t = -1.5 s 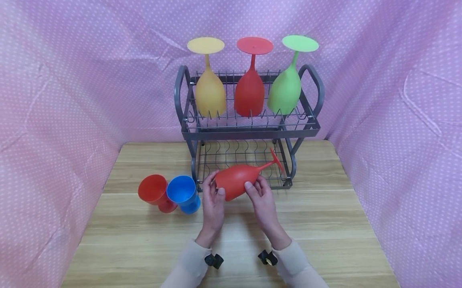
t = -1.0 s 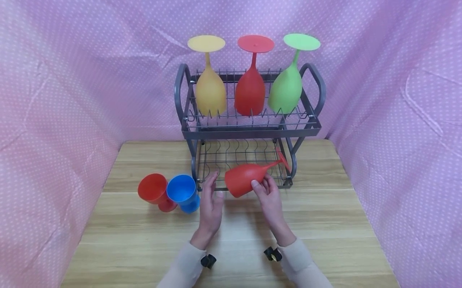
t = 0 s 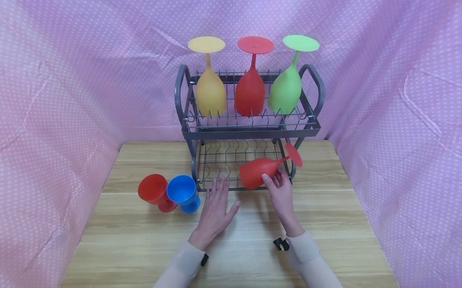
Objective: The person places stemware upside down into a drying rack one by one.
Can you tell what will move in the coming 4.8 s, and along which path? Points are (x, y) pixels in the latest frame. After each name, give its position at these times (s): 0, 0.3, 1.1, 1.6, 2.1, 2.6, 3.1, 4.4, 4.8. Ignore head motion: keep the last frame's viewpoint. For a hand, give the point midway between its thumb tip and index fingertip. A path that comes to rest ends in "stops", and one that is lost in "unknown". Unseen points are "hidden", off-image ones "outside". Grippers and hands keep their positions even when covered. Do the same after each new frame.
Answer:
red plastic wine glass: (264, 170) (270, 166) (278, 162) (276, 162) stops
right hand: (269, 170) (274, 166) (280, 160) (278, 160) (276, 161) (276, 161) (275, 160) (274, 175) (264, 182)

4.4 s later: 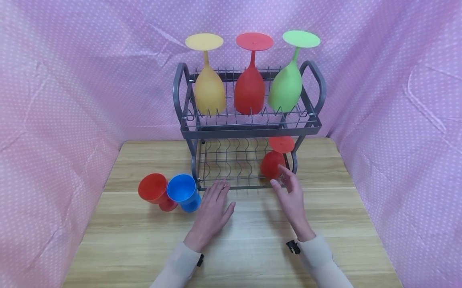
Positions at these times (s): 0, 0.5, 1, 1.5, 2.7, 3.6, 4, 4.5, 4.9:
blue plastic wine glass: (183, 192) (183, 192) (183, 192) (183, 192) (186, 192) (194, 196) (202, 195) (209, 193) (215, 191)
left hand: (230, 196) (226, 193) (209, 186) (195, 185) (193, 188) (199, 192) (202, 189) (201, 186) (197, 182)
right hand: (275, 174) (264, 181) (263, 183) stops

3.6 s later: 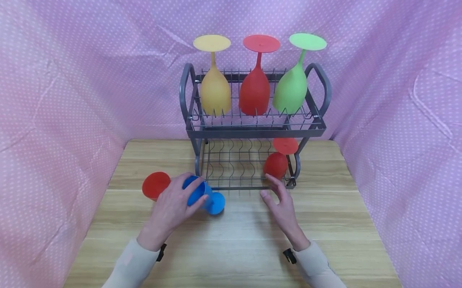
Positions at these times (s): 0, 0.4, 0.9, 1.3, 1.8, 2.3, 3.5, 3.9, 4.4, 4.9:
blue plastic wine glass: (200, 194) (207, 193) (215, 192) (220, 190) (224, 186) (227, 183) (239, 181) (239, 181) (247, 175) (251, 171)
left hand: (202, 191) (205, 188) (205, 185) (200, 181) (199, 180) (201, 178) (211, 177) (212, 178) (212, 182) (218, 189)
right hand: (263, 185) (266, 183) (265, 184) (263, 185) (264, 183) (259, 185) (247, 181) (247, 181) (253, 175) (256, 170)

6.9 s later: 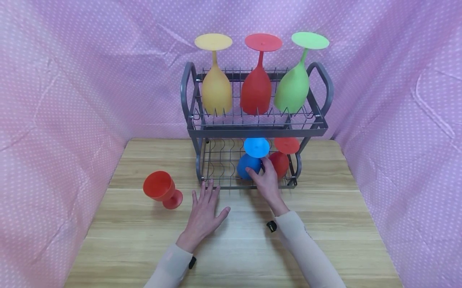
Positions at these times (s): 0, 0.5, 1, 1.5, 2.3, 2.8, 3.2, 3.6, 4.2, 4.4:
right hand: (251, 161) (251, 161) (251, 161) (257, 164) (260, 176) (261, 179) stops

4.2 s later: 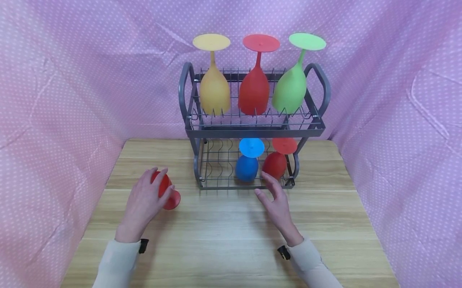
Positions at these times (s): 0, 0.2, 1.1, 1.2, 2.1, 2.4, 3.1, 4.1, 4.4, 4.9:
red plastic wine glass: (162, 188) (163, 188) (175, 195) (177, 196) (193, 195) (197, 194) (213, 191) (224, 187) (225, 187) (228, 183)
left hand: (164, 182) (164, 182) (169, 187) (170, 188) (172, 184) (175, 184) (187, 182) (198, 181) stops

